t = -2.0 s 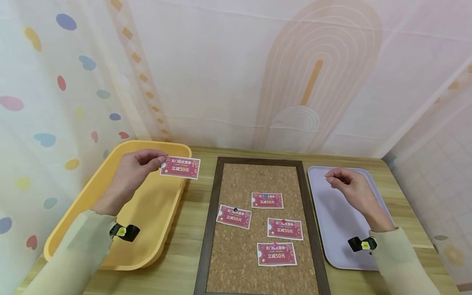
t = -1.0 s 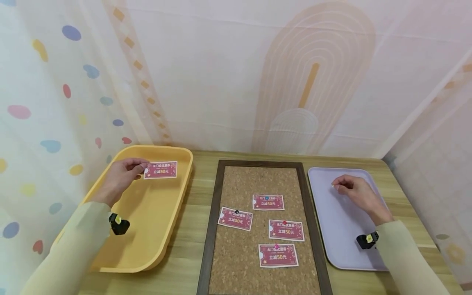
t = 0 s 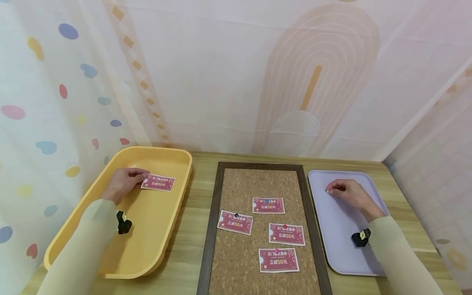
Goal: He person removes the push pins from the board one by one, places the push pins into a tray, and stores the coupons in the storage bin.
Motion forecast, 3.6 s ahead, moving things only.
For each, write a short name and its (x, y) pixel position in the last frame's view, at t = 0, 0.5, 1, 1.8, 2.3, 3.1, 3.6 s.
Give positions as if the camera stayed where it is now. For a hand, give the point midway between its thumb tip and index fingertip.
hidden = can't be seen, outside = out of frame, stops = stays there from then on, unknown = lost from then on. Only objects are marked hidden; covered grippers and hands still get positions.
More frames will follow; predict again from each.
left hand: (139, 174) (138, 175) (148, 164) (191, 180) (221, 192) (234, 196) (241, 198)
right hand: (316, 191) (317, 190) (315, 187) (292, 188) (277, 193) (260, 196) (256, 199)

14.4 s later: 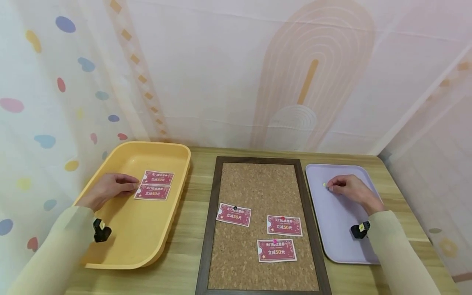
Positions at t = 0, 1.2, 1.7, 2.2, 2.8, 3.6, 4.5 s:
left hand: (129, 184) (170, 180) (189, 193) (209, 204) (216, 205) (217, 203) (213, 209)
right hand: (317, 188) (314, 178) (305, 178) (288, 189) (261, 195) (233, 201) (226, 204)

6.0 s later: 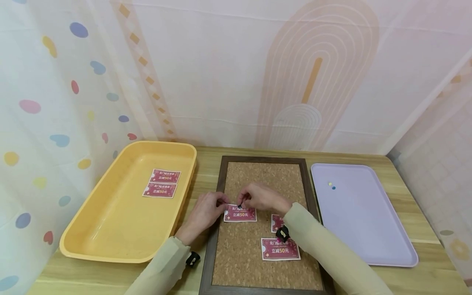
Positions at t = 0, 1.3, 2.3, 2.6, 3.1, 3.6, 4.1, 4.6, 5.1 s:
black push pin: (240, 206) (240, 206) (239, 206) (239, 206) (240, 206) (240, 207) (247, 196) (262, 190) (276, 186)
right hand: (231, 205) (230, 206) (231, 206) (231, 206) (231, 207) (231, 206) (237, 195) (252, 190) (265, 186)

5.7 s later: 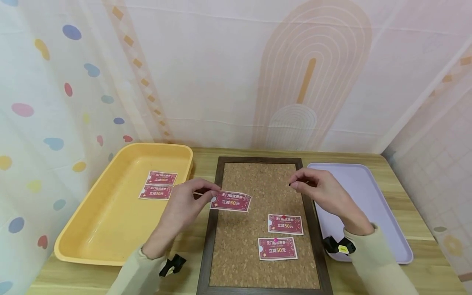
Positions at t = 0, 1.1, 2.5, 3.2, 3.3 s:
pink coupon: (231, 202) (176, 187) (155, 196) (151, 203) (151, 204)
black push pin: (290, 184) (335, 176) (344, 182) (338, 187) (337, 188)
left hand: (207, 190) (149, 177) (135, 187) (134, 194) (133, 194)
right hand: (279, 183) (324, 176) (331, 181) (326, 185) (326, 186)

